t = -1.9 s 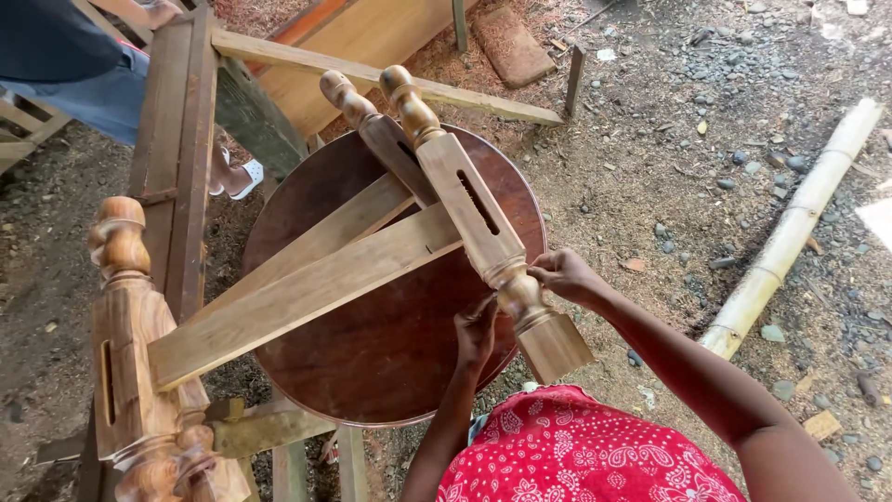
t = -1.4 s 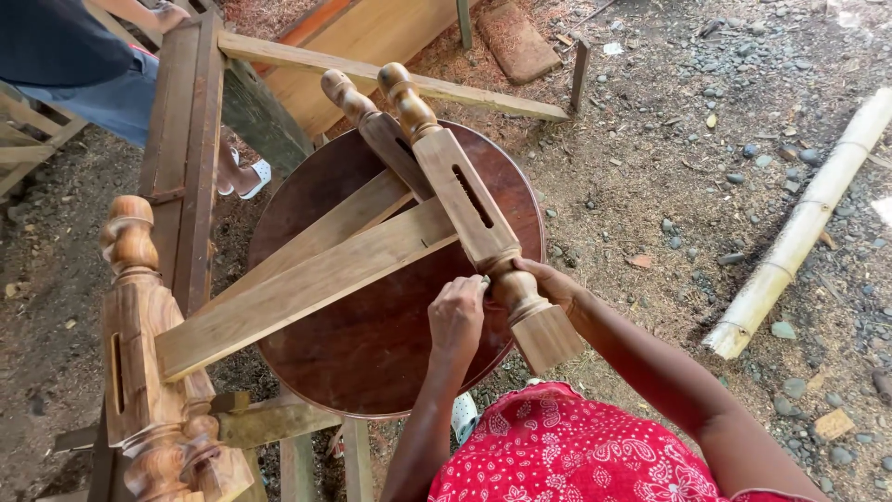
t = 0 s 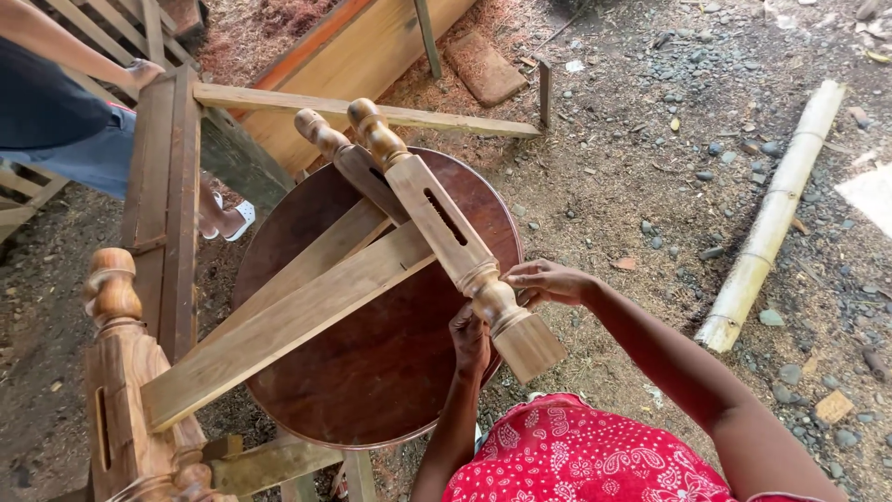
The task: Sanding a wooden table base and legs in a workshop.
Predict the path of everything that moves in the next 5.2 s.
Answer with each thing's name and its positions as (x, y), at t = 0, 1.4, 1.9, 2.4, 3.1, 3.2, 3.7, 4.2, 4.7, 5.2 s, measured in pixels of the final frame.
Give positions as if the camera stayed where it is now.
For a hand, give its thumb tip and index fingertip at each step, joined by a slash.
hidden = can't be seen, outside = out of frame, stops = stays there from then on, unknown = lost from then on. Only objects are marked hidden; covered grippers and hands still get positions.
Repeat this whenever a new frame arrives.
left hand: (479, 305)/(487, 302) (469, 299)/(451, 328) (488, 293)/(450, 320) (474, 298)/(474, 306) (468, 293)/(472, 293) (470, 294)/(464, 317) (481, 296)/(443, 312) (452, 295)/(458, 290) (462, 299)/(471, 306) (467, 310)/(462, 327)
right hand: (511, 278)/(498, 282) (494, 294)/(484, 298) (479, 302)/(466, 308) (489, 289)/(484, 296) (493, 288)/(489, 294) (489, 290)/(485, 296) (480, 297)/(465, 306) (482, 286)/(479, 294) (501, 286)/(495, 294) (484, 297)/(478, 300)

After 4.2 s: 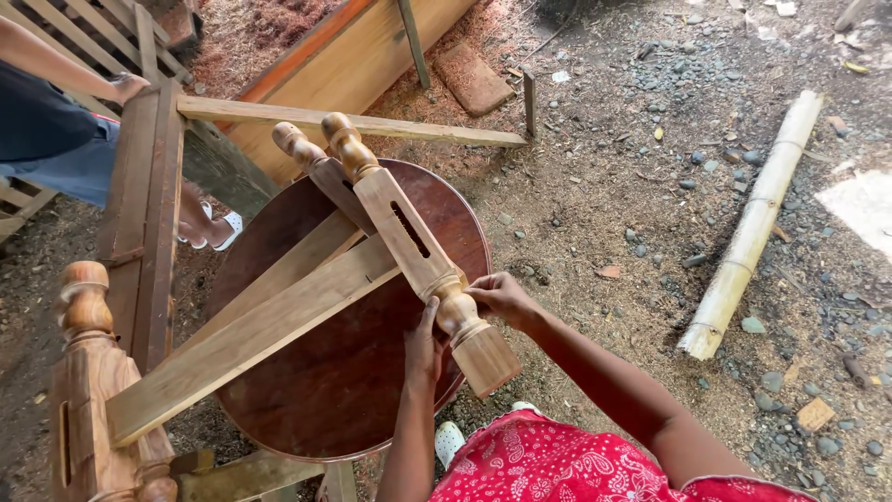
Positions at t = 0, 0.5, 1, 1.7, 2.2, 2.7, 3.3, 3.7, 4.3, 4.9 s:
dark folded sandpaper: hidden hidden hidden (455, 338) (486, 291) hidden hidden hidden (438, 294) (447, 288)
left hand: (432, 300)/(439, 295) (443, 304)/(454, 310) (446, 315)/(444, 332) (446, 319)/(421, 314) (488, 331)/(458, 308) (487, 328)/(432, 308) (489, 335)/(440, 308) (411, 341)/(383, 307) (295, 288)/(273, 273) (295, 288)/(272, 275)
right hand: (464, 290)/(462, 298) (482, 291)/(477, 298) (467, 301)/(461, 304) (477, 276)/(443, 301) (467, 298)/(476, 314) (474, 288)/(456, 306) (460, 295)/(456, 304) (466, 269)/(466, 284) (431, 312)/(458, 286) (455, 291)/(480, 293)

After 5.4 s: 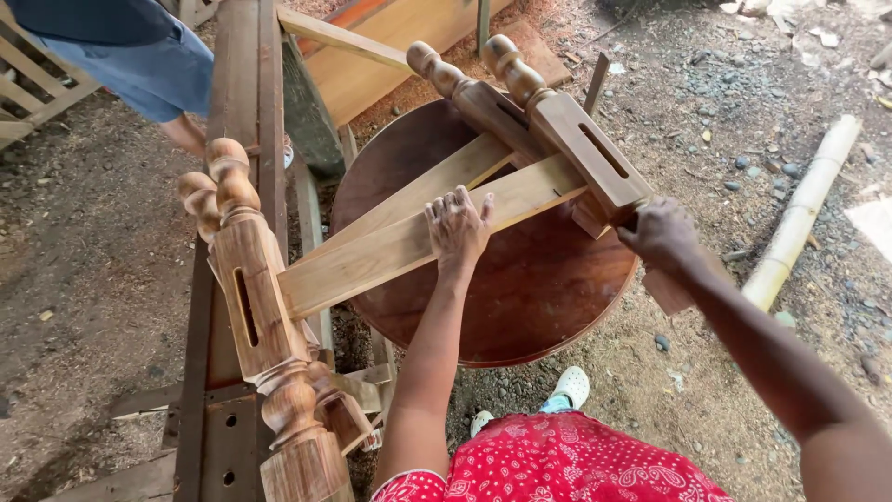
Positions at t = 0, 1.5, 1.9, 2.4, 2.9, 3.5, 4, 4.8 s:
dark folded sandpaper: (629, 220) (630, 244) (660, 232) (642, 244) (758, 230) (752, 261) (747, 259) (752, 236)
left hand: (489, 195)/(459, 194) (480, 196)/(460, 194) (483, 199)/(463, 195) (481, 203)/(461, 197) (489, 202)/(467, 195) (740, 264)/(711, 258) (723, 293)/(680, 269) (612, 345)/(612, 341)
right hand: (616, 235)/(650, 217) (619, 229)/(661, 168) (627, 220)/(625, 213) (617, 234)/(626, 208) (759, 208)/(746, 211) (772, 239)/(759, 239) (761, 245)/(744, 238) (773, 215)/(749, 210)

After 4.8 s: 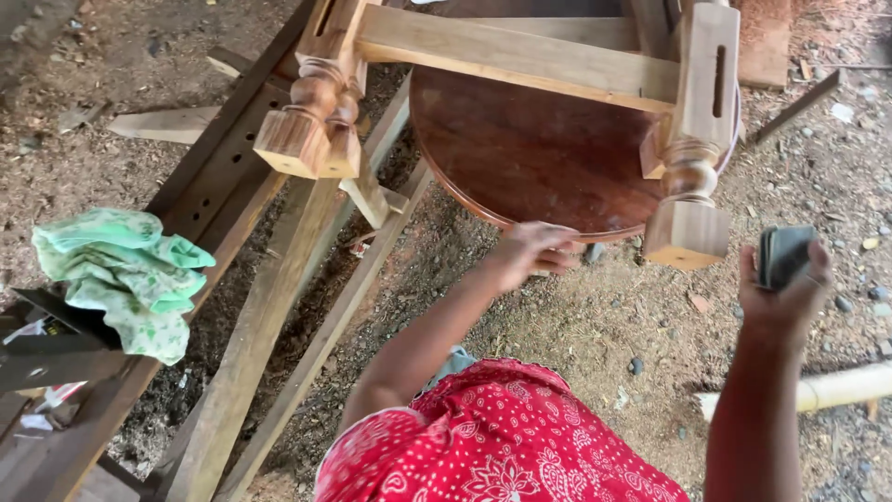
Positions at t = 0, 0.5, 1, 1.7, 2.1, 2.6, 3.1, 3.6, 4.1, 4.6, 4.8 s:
dark folded sandpaper: (785, 257) (728, 273) (682, 277) (684, 273) hidden hidden hidden hidden hidden hidden hidden
left hand: (565, 229)/(570, 237) (182, 211)/(187, 211) (680, 220)/(683, 210) (777, 238)/(787, 213) (769, 239)/(781, 216) (769, 239)/(781, 218) (769, 239)/(777, 218) (765, 232)/(771, 212) (770, 234)/(775, 213) (770, 230)/(775, 209) (768, 230)/(769, 208)
right hand: (824, 244)/(809, 234) (765, 267)/(749, 255) (707, 281)/(703, 247) (725, 272)/(710, 236) (735, 240)/(735, 226) (750, 255)/(736, 220) (710, 251)/(700, 219) (708, 248)/(695, 214) (736, 251)/(723, 220) (735, 241)/(729, 213) (732, 243)/(723, 219)

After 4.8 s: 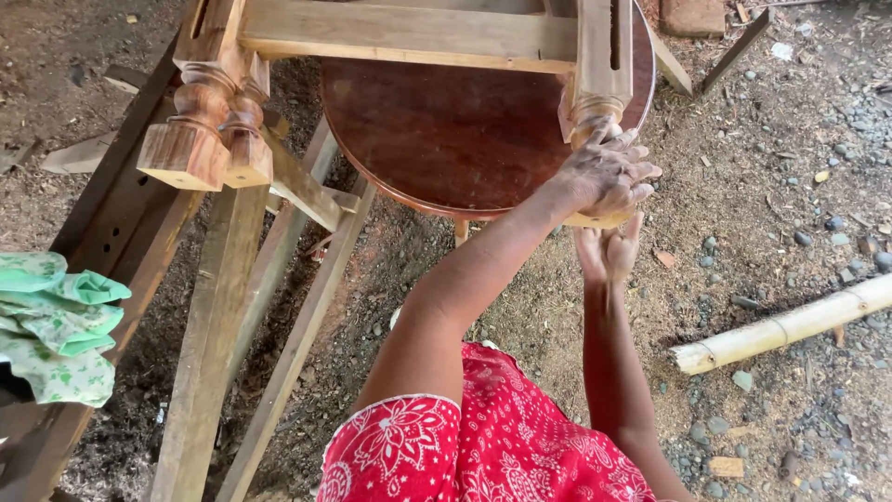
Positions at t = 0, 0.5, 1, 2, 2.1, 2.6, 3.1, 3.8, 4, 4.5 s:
dark folded sandpaper: hidden hidden hidden hidden (580, 240) (601, 247) (644, 261) (380, 119) (342, 106) outside
left hand: (652, 191)/(655, 168) (650, 190)/(653, 171) (652, 190)/(657, 170) (653, 191)/(659, 172) (655, 193)/(659, 171) (653, 188)/(658, 164) (610, 193)/(627, 171) (385, 133)/(396, 106) (340, 79)/(353, 65) outside
right hand: (630, 208)/(619, 185) (612, 200)/(602, 178) (620, 211)/(610, 187) (608, 208)/(583, 179) (615, 229)/(599, 199) (625, 229)/(611, 204) (663, 251)/(671, 221) (377, 141)/(377, 112) (326, 137)/(331, 106) outside

